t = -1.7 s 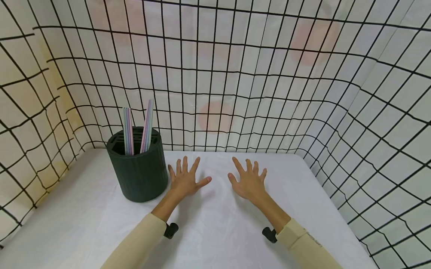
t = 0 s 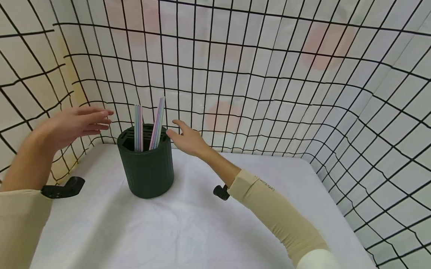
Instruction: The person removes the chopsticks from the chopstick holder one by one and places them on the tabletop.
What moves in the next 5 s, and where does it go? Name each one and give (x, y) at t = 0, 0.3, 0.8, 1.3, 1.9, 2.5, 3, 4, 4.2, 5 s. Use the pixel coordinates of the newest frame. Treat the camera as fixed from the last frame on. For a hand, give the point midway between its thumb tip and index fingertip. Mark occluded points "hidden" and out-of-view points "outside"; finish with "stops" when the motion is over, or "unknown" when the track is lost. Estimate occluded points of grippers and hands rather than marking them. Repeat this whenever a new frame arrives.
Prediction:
dark green chopstick holder: (146, 163) (146, 163) (147, 163) (147, 162) (155, 164) (187, 170) (210, 170) (215, 170) stops
pale green chopstick: (160, 125) (160, 125) (161, 124) (161, 125) (170, 127) (208, 132) (232, 135) (238, 135) stops
light blue chopstick: (158, 124) (158, 124) (159, 124) (159, 124) (168, 126) (205, 132) (230, 134) (236, 134) stops
lavender chopstick: (157, 124) (157, 124) (158, 124) (158, 124) (167, 126) (203, 132) (228, 134) (234, 134) stops
pink chopstick: (155, 126) (155, 126) (156, 125) (156, 126) (165, 128) (201, 133) (226, 136) (232, 135) stops
pink chopstick: (141, 129) (141, 129) (142, 128) (143, 128) (151, 131) (188, 136) (213, 138) (219, 138) stops
left hand: (117, 114) (118, 124) (130, 135) (132, 137) (139, 140) (173, 144) (196, 145) (203, 138) stops
right hand: (174, 125) (169, 129) (169, 133) (170, 134) (178, 136) (211, 142) (234, 144) (240, 144) (240, 144) (243, 136)

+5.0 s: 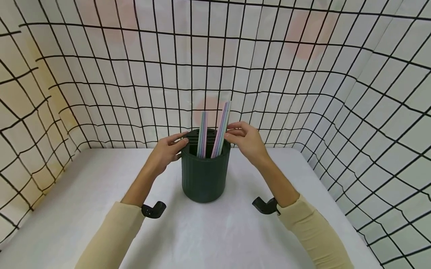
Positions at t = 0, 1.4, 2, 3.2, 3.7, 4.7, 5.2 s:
pale green chopstick: (225, 130) (235, 109) (268, 130) (311, 187) (309, 191) (305, 191) (305, 191)
right hand: (230, 131) (239, 107) (273, 118) (309, 175) (306, 180) (301, 169) (267, 142)

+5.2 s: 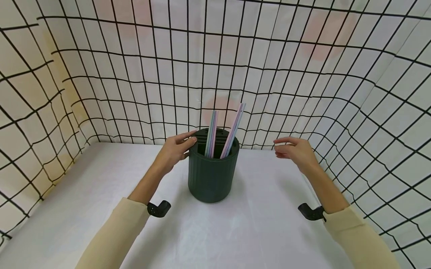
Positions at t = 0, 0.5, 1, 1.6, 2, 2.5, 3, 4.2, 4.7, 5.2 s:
light blue chopstick: (235, 131) (235, 131) (235, 130) (238, 126) (254, 108) (291, 117) (311, 158) (311, 194) (311, 194) (305, 192)
right hand: (278, 145) (244, 132) (236, 137) (240, 130) (258, 105) (295, 111) (311, 148) (310, 184) stops

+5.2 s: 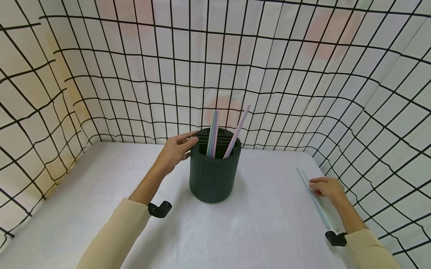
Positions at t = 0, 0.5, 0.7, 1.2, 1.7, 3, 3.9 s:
lavender chopstick: (238, 132) (238, 132) (238, 132) (238, 132) (238, 131) (285, 123) (309, 171)
right hand: (313, 183) (291, 151) (272, 140) (243, 136) (239, 139) (290, 118) (311, 159)

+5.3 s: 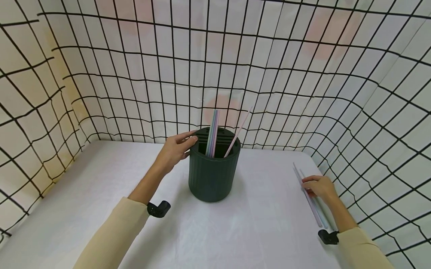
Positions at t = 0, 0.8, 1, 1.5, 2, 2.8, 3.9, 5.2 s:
pink chopstick: (238, 132) (238, 132) (238, 132) (238, 132) (238, 132) (240, 128) (306, 130) (303, 196)
right hand: (305, 183) (304, 180) (297, 168) (259, 138) (241, 134) (242, 128) (312, 116) (301, 179)

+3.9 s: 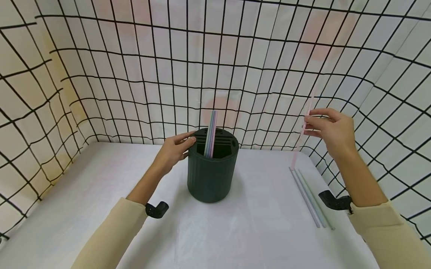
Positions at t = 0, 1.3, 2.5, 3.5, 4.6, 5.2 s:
pink chopstick: (303, 130) (301, 195) (298, 196) hidden (297, 196) (297, 196)
pink chopstick: (214, 134) (214, 134) (214, 134) (214, 134) (214, 134) (218, 124)
right hand: (308, 116) (299, 179) (298, 180) (235, 132) (216, 138) (223, 121)

